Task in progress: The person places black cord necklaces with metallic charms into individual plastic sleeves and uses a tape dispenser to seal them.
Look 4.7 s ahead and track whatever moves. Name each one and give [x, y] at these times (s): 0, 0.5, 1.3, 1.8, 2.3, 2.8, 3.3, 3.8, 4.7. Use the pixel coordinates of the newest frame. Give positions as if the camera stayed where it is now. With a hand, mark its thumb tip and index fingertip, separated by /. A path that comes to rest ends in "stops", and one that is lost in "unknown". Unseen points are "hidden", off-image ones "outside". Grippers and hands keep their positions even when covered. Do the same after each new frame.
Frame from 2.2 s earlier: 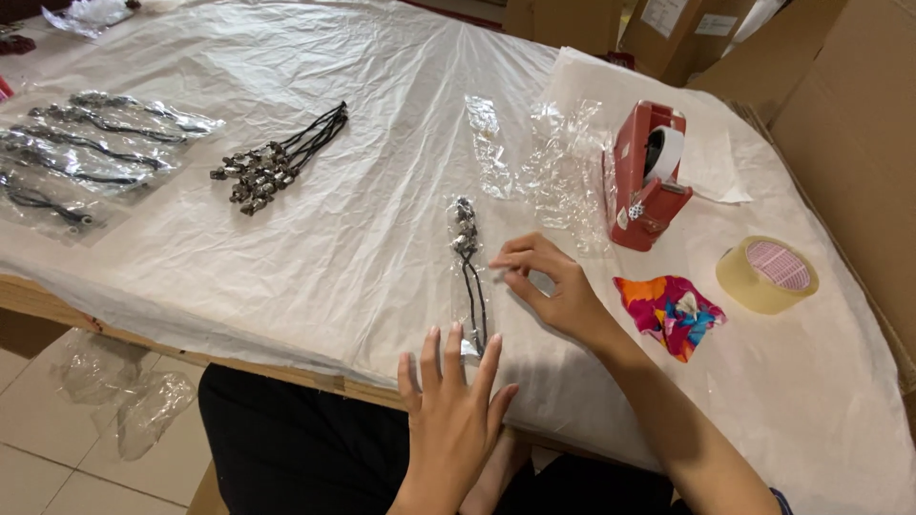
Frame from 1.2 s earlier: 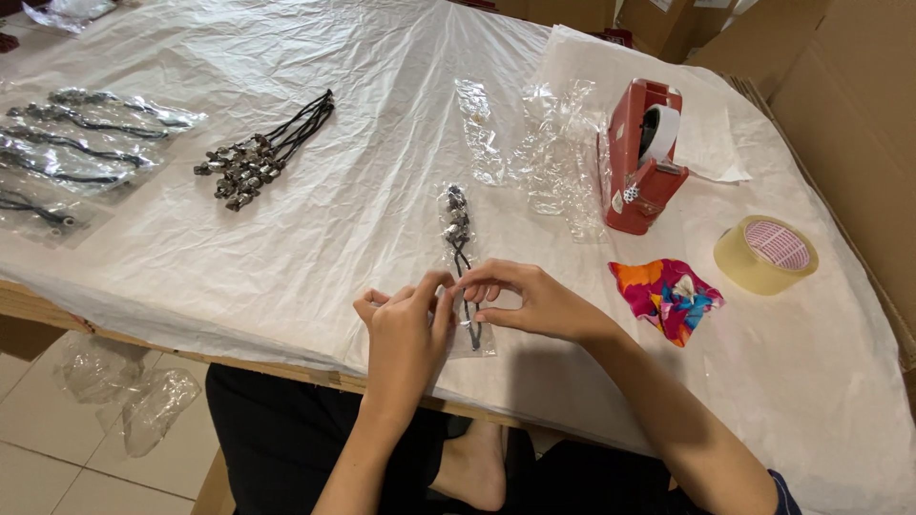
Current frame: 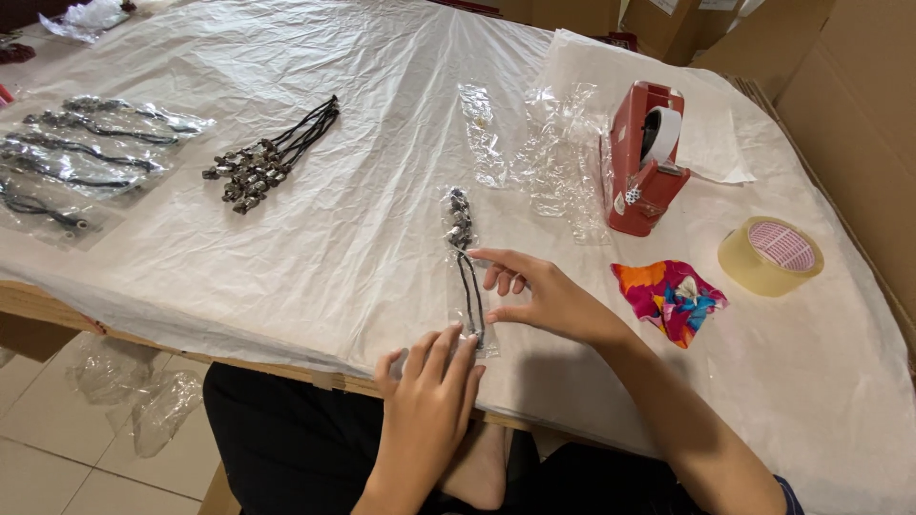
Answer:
right hand: [484, 321]/[469, 255] [485, 320]/[469, 250] [481, 319]/[472, 258] [479, 320]/[470, 256] [470, 317]/[461, 263] [484, 311]/[475, 255] [485, 283]/[485, 288] [477, 286]/[478, 294] [474, 289]/[476, 296]

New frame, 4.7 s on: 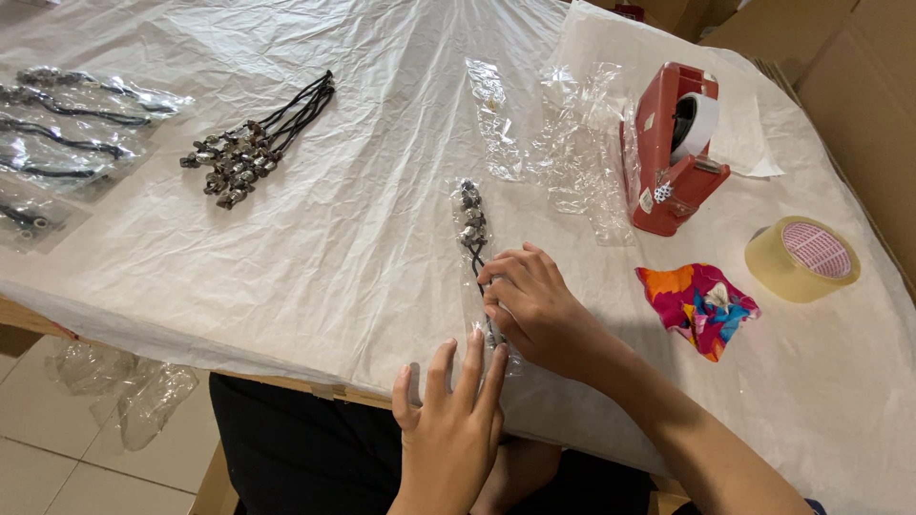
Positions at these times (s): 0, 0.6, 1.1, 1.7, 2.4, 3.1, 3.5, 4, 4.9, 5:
black cord necklace in a clear sleeve: [478, 272] [480, 272] [482, 270] [484, 271] [478, 271] [479, 267] [490, 320] [392, 368] [270, 492] [237, 499]
left hand: [491, 397]/[501, 348] [491, 394]/[502, 347] [494, 393]/[505, 348] [493, 390]/[508, 351] [489, 393]/[507, 351] [488, 390]/[507, 346] [502, 436]/[504, 410] [303, 409]/[294, 399] [299, 467]/[332, 407] [281, 465]/[294, 392]
right hand: [494, 303]/[495, 308] [488, 314]/[497, 309] [486, 312]/[490, 276] [484, 312]/[489, 276] [495, 310]/[484, 274] [476, 301]/[486, 271] [539, 280]/[491, 241] [486, 314]/[473, 302] [482, 307]/[466, 308] [441, 336]/[428, 350]

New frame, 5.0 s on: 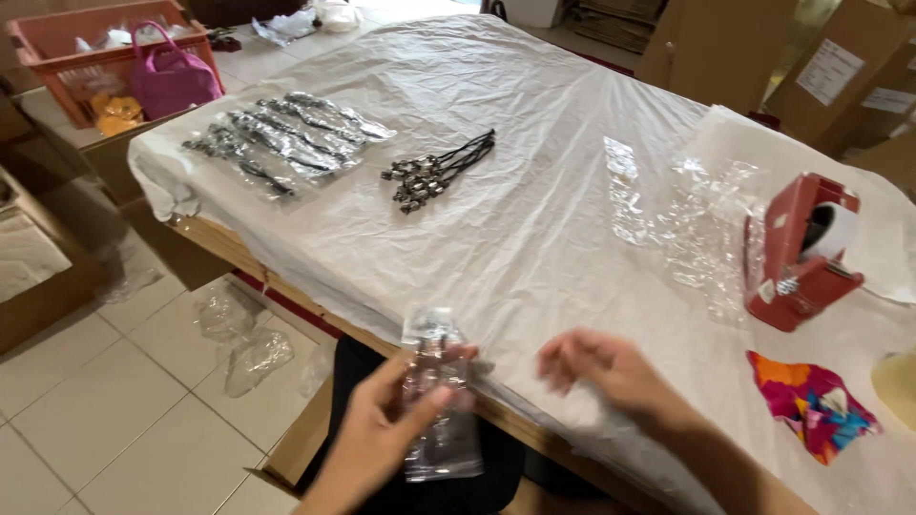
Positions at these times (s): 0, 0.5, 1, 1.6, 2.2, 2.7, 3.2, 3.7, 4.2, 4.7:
black cord necklace in a clear sleeve: [438, 393] [387, 434] [266, 185] [295, 130] [304, 139] [303, 134] [308, 138] [319, 135] stops
clear plastic sleeve: [625, 190] [625, 190] [625, 190] [625, 190] [625, 190] [625, 190] [625, 190] [625, 190] [613, 193] [689, 233]
left hand: [452, 391]/[461, 348] [344, 387]/[368, 370] [204, 148]/[212, 148] [273, 108]/[238, 80] [314, 125]/[285, 112] [308, 120]/[280, 93] [339, 143]/[297, 120] [540, 207]/[545, 198] [624, 245]/[623, 242] [683, 302]/[673, 300]
right hand: [563, 349]/[543, 361] [412, 501]/[418, 486] [538, 370]/[530, 367] [578, 361]/[570, 358] [581, 355]/[572, 353] [578, 358]/[570, 357] [571, 359]/[566, 360] [570, 351]/[571, 353] [623, 304]/[622, 300] [686, 280]/[706, 267]

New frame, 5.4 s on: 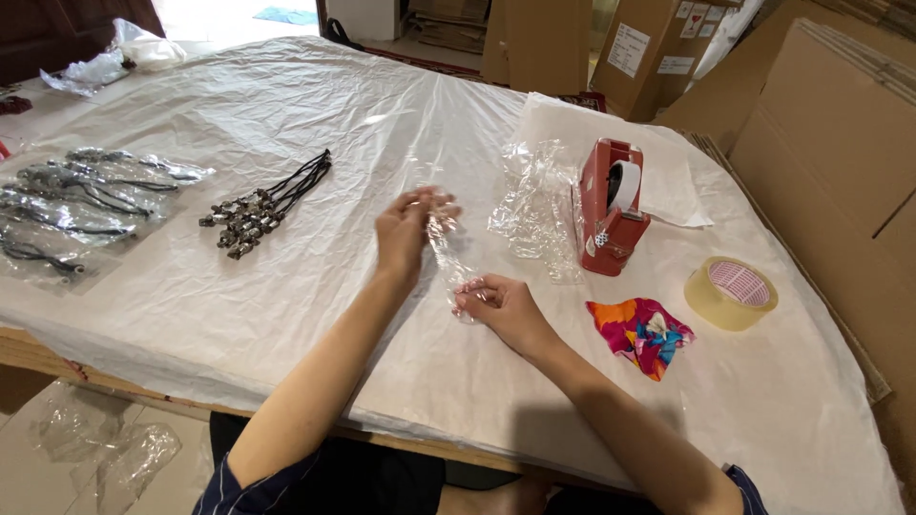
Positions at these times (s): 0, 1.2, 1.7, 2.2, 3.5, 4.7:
clear plastic sleeve: [451, 260] [445, 234] [462, 219] [447, 181] [454, 217] [444, 203]
left hand: [426, 195]/[435, 189] [372, 176]/[384, 161] [381, 180]/[382, 179] [366, 185]/[345, 178] [489, 260]/[492, 256] [480, 242]/[475, 240]
right hand: [457, 299]/[458, 287] [496, 288]/[515, 239] [545, 240]/[566, 221] [604, 222]/[638, 220] [495, 272]/[510, 245] [309, 273]/[296, 270]

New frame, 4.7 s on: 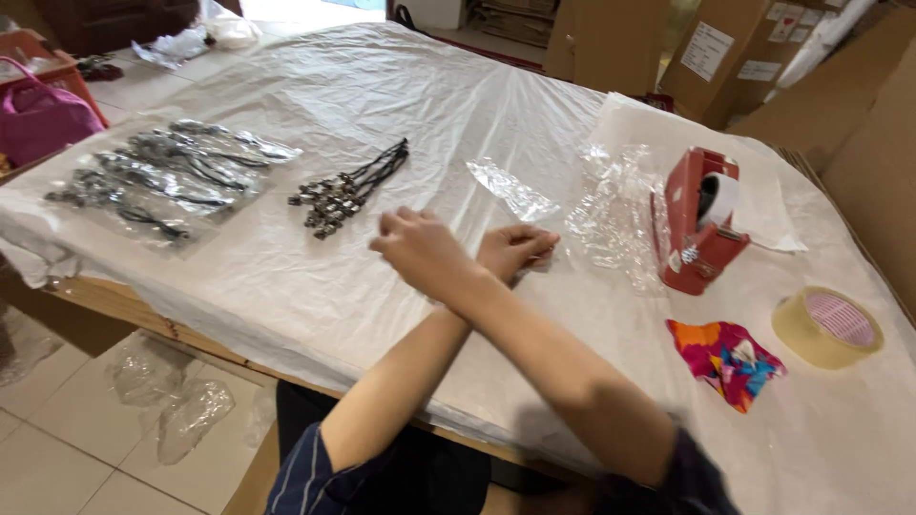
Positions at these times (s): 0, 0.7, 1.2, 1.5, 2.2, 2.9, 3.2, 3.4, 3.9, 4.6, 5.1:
clear plastic sleeve: [515, 196] [514, 191] [516, 192] [515, 192] [526, 204] [530, 199] [544, 198] [548, 201] [526, 199] [540, 204] [536, 199]
black cord necklace with metallic charms: hidden [367, 225] [679, 269] [604, 298] [591, 297] [603, 305] [598, 295] [601, 292] [590, 300] [608, 288] [581, 298]
left hand: [554, 239]/[547, 237] [555, 233]/[549, 229] [549, 225]/[543, 226] [543, 216]/[540, 220] [554, 225]/[554, 235] [563, 231]/[561, 236] [573, 246]/[568, 235] [577, 249]/[569, 237] [553, 223]/[543, 228] [572, 250]/[564, 243] [569, 246]/[557, 228]
right hand: [387, 253]/[376, 249] [374, 205]/[372, 204] [684, 170]/[662, 180] [603, 250]/[602, 238] [580, 263]/[590, 253] [580, 266]/[593, 259] [585, 261]/[602, 256] [593, 255]/[611, 254] [574, 264]/[591, 260] [585, 261]/[604, 259] [573, 264]/[585, 249]

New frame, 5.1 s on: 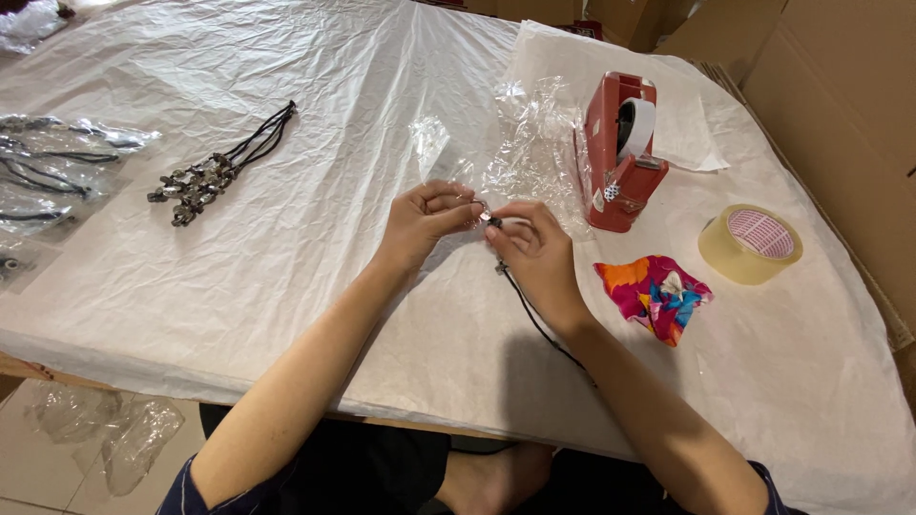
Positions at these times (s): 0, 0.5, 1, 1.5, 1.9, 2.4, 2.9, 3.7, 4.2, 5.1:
black cord necklace with metallic charms: [502, 266] [508, 252] [496, 255] [515, 229] [519, 232] [513, 227] [514, 228] [505, 250] [505, 244] [496, 240]
left hand: [482, 210]/[469, 192] [483, 210]/[473, 191] [485, 214]/[473, 194] [485, 212]/[475, 192] [485, 213]/[477, 194] [485, 214]/[474, 194] [493, 227]/[483, 201] [480, 206]/[479, 202] [482, 208]/[483, 207] [480, 211]/[479, 210]
right hand: [488, 230]/[499, 212] [495, 225]/[503, 214] [487, 234]/[508, 209] [500, 225]/[512, 209] [495, 225]/[506, 213] [499, 222]/[513, 211] [498, 225]/[518, 218] [501, 222]/[511, 217] [502, 221]/[508, 213] [495, 227]/[489, 204]

